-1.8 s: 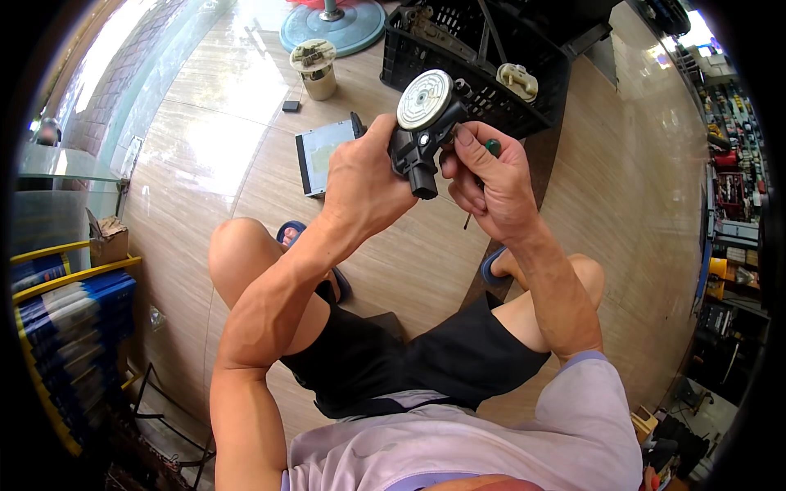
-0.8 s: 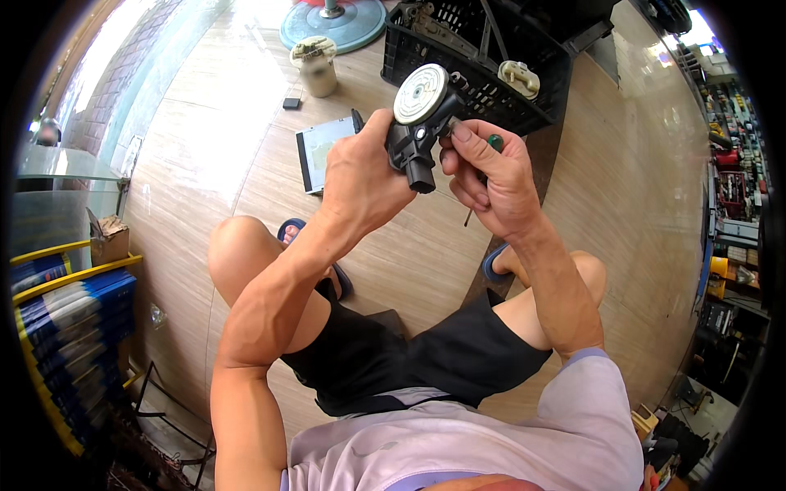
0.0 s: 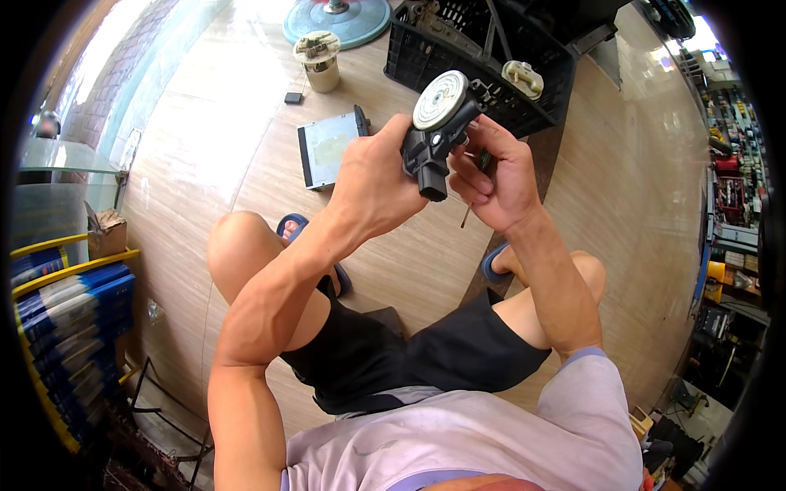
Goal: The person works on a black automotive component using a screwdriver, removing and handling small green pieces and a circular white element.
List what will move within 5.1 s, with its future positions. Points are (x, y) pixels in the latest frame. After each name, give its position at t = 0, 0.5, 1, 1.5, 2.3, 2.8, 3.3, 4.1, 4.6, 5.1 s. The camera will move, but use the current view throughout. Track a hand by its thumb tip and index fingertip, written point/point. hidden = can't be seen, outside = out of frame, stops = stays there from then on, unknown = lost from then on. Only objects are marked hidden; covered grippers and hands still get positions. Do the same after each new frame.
black window motor with white round gear: (437, 133) (406, 122) (407, 121) (413, 121) stops
small green-handled screwdriver: (480, 176) (483, 162) stops
left hand: (425, 166)/(421, 134) (431, 162)/(432, 155) (430, 157)/(427, 161) (435, 162)/(431, 167) stops
right hand: (474, 122)/(458, 123) (451, 128)/(441, 129) (440, 137)/(443, 129) stops

